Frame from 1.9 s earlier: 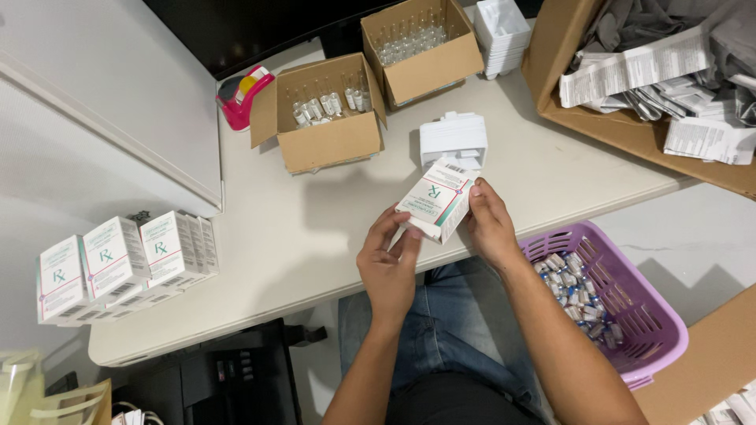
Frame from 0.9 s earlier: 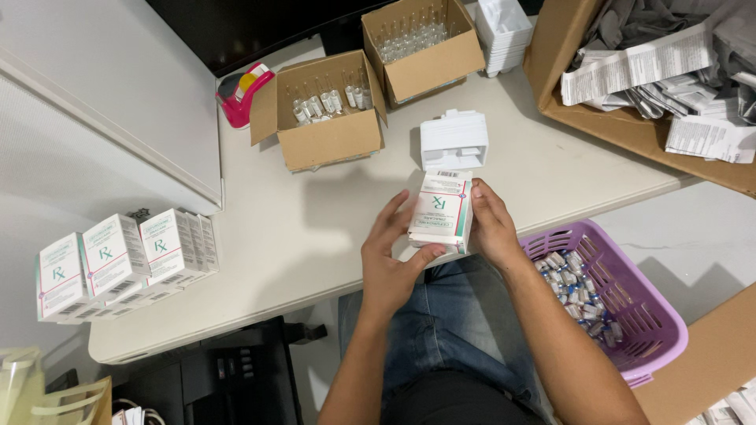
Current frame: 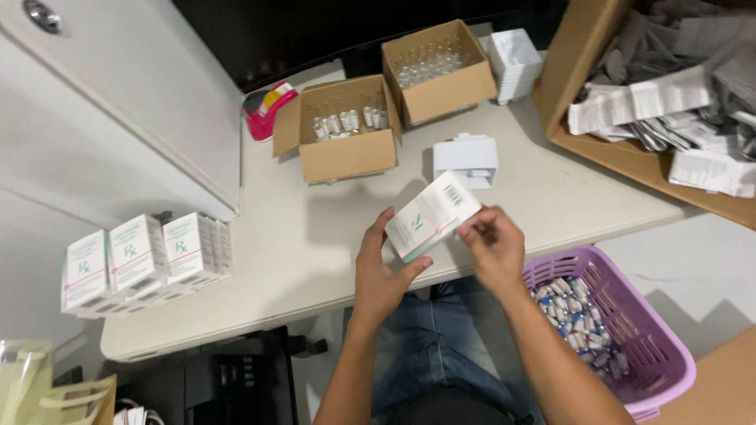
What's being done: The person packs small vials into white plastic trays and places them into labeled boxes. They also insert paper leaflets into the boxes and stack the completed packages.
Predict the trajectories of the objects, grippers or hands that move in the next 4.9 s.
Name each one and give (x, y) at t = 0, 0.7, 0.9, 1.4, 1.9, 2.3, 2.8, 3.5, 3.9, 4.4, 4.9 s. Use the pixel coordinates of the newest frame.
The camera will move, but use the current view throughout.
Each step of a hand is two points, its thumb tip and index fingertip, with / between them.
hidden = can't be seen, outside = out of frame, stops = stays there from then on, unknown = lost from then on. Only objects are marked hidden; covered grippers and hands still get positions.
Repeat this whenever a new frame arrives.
white Rx medicine carton: (430, 217) (402, 269) (405, 264) (403, 253) (404, 244) (407, 245) (402, 249) (399, 235) (394, 235) stops
single white plastic tray: (470, 177) (470, 177) (470, 177) (470, 177) (470, 177) (470, 177) (470, 177) (470, 177) (470, 177) (470, 177) (456, 182)
left hand: (424, 258)/(391, 213) (426, 270)/(398, 227) (423, 274)/(401, 224) (425, 277)/(406, 221) (422, 277)/(406, 216) (423, 294)/(389, 214) (396, 238)/(402, 222) (422, 257)/(393, 220) (414, 246)/(393, 223) (418, 253)/(393, 224) (412, 247)/(382, 221)
right hand: (460, 229)/(467, 225) (413, 277)/(406, 258) (418, 277)/(412, 249) (415, 272)/(413, 233) (400, 276)/(405, 210) (404, 277)/(410, 214) (410, 272)/(414, 216) (386, 265)/(415, 213) (423, 255)/(416, 220) (458, 200)/(446, 176) (475, 171)/(467, 170)

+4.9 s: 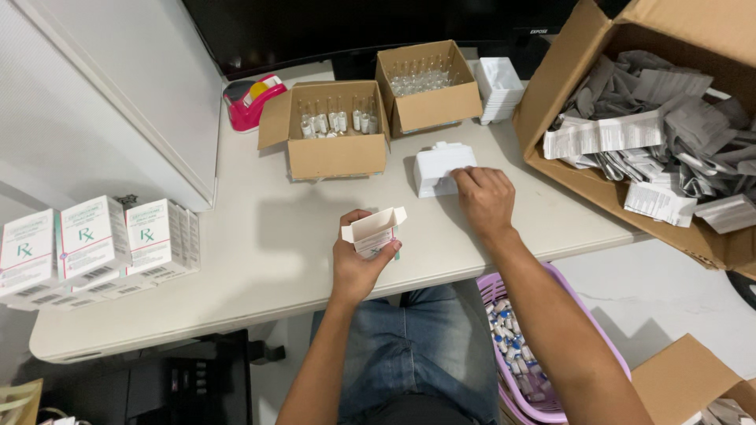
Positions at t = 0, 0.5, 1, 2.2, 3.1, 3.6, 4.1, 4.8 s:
white Rx medicine carton: (373, 233) (376, 232) (376, 232) (378, 235) (303, 216) (308, 211) stops
single white plastic tray: (442, 187) (439, 186) (437, 187) (438, 187) (422, 206) (419, 198) stops
stack of white plastic trays: (445, 166) (445, 165) (443, 165) (442, 148) stops
left hand: (398, 244)/(371, 216) (399, 244)/(373, 216) (400, 244)/(374, 217) (399, 249)/(373, 216) (325, 212)/(246, 200) (369, 114)/(367, 102) (373, 121)/(360, 125) (587, 320)/(607, 299)
right hand: (463, 177)/(456, 175) (457, 183)/(453, 180) (455, 184)/(451, 177) (461, 187)/(453, 168) (445, 196)/(446, 194) (465, 176)/(461, 169) (468, 176)/(465, 178) (544, 314)/(559, 300)

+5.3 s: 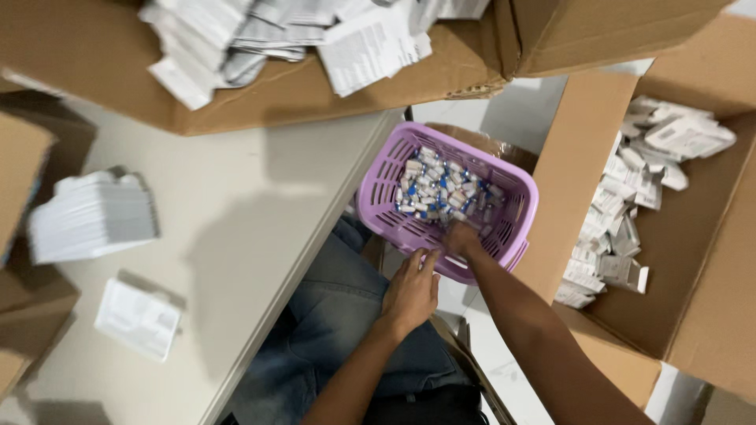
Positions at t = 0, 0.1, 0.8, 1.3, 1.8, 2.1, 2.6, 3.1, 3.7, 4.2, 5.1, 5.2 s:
blue-capped glass vial: hidden hidden hidden hidden hidden hidden (377, 242) outside outside outside outside outside
blue-capped glass vial: hidden hidden hidden hidden hidden hidden (393, 247) outside (120, 376) outside (109, 424) (97, 409)
left hand: (439, 276)/(437, 248) (435, 275)/(430, 242) (443, 271)/(426, 231) (447, 270)/(426, 228) (451, 283)/(434, 237) (453, 288)/(435, 245) (391, 295)/(356, 262) outside outside outside outside outside
right hand: (437, 235)/(449, 225) (438, 223)/(458, 216) (459, 228)/(473, 208) (460, 222)/(471, 208) (452, 234)/(457, 225) (446, 253)/(450, 246) (393, 263)/(390, 235) outside (104, 400)/(102, 369) outside outside/(100, 413) (117, 421)/(110, 400)

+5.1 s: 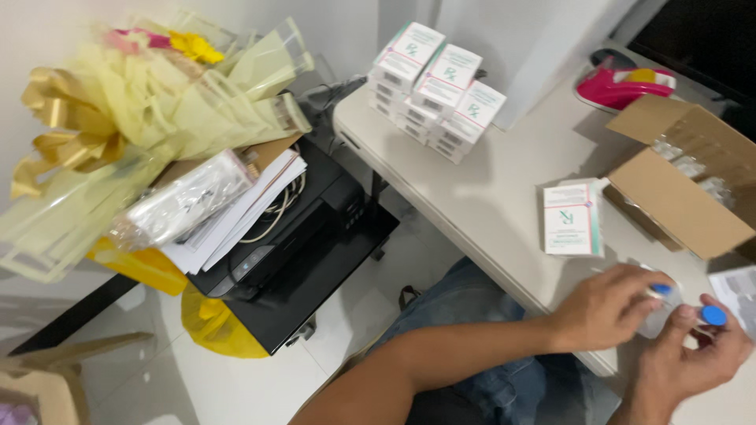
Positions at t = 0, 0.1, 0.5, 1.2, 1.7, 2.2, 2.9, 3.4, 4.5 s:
blue-capped glass vial: (653, 293) (663, 289) (665, 288) (662, 292) (672, 297) (666, 296) (666, 288) (674, 295) (633, 274)
blue-capped glass vial: (708, 320) (711, 308) (686, 301) (683, 310) (681, 314) (684, 308) (690, 308) (676, 309) (669, 313)
left hand: (656, 300)/(656, 286) (658, 297)/(664, 286) (655, 299)/(665, 270) (669, 310)/(685, 274) (668, 312)/(684, 280) (664, 322)/(682, 272) (649, 296)/(681, 267) (651, 295)/(690, 275) (618, 294)/(649, 289)
right hand: (693, 309)/(709, 311) (689, 313)/(703, 311) (665, 295)/(685, 288) (693, 317)/(718, 307) (698, 320)/(713, 309) (670, 326)/(713, 301) (662, 323)/(722, 304) (644, 317)/(705, 299) (645, 326)/(674, 311)

